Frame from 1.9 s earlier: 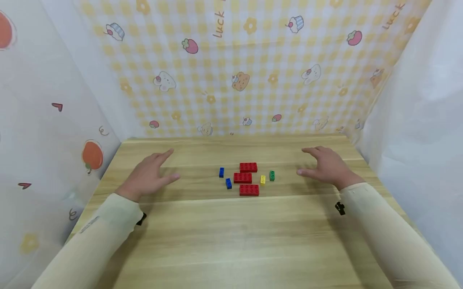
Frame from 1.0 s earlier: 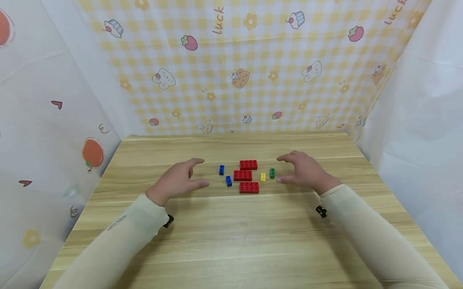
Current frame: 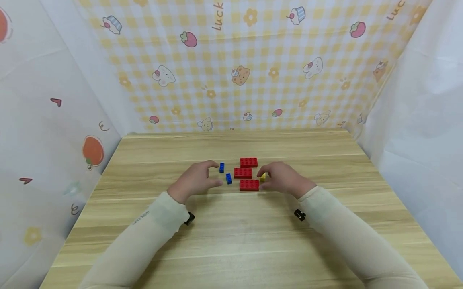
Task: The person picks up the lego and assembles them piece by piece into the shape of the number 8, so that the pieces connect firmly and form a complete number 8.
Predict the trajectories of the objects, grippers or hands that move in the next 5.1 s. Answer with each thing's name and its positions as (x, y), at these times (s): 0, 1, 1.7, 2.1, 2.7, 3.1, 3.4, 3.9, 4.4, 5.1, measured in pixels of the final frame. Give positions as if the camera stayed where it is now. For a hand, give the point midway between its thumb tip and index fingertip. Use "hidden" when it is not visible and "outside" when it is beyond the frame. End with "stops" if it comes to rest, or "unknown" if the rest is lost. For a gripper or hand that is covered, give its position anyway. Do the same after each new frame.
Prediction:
small blue lego brick: (229, 178) (229, 178) (229, 178) (229, 177) (229, 177) (230, 176) (233, 177) (237, 179) stops
left hand: (218, 175) (223, 178) (225, 178) (225, 178) (227, 179) (227, 179) (230, 180) (235, 183) stops

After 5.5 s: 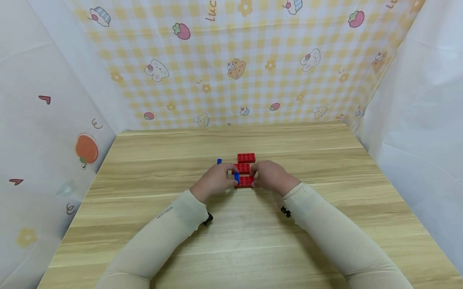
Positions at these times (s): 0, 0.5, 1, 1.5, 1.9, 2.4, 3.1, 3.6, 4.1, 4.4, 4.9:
right hand: (250, 183) (250, 183) (250, 183) (250, 183) (250, 184) (250, 185) (250, 185) (256, 174) (264, 166) (267, 166) (269, 166)

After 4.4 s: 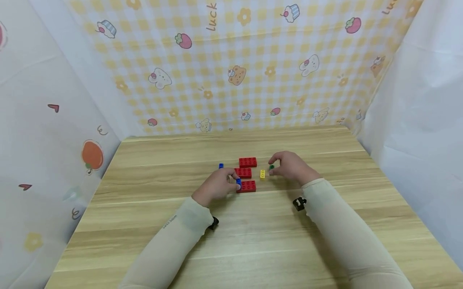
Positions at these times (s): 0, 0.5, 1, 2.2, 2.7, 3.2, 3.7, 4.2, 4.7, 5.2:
small green lego brick: (271, 168) (271, 168) (272, 169) (264, 171) (256, 178) (253, 180) stops
right hand: (268, 170) (270, 170) (270, 170) (263, 174) (254, 180) (251, 183) stops

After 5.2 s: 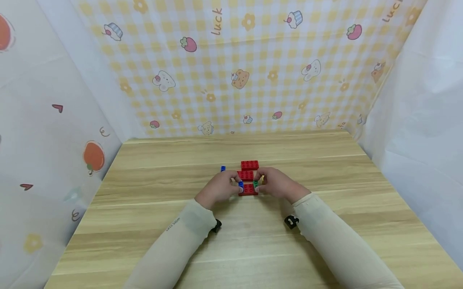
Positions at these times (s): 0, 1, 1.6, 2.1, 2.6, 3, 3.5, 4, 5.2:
left hand: (239, 189) (239, 188) (239, 183) (235, 173) (236, 173) (237, 174) stops

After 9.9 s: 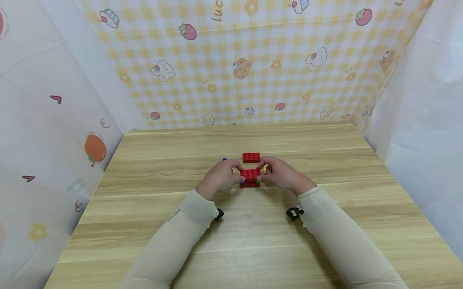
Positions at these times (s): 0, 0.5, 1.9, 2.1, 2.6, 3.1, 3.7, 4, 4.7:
left hand: (240, 177) (241, 177) (241, 178) (242, 178) (233, 167) (223, 161) stops

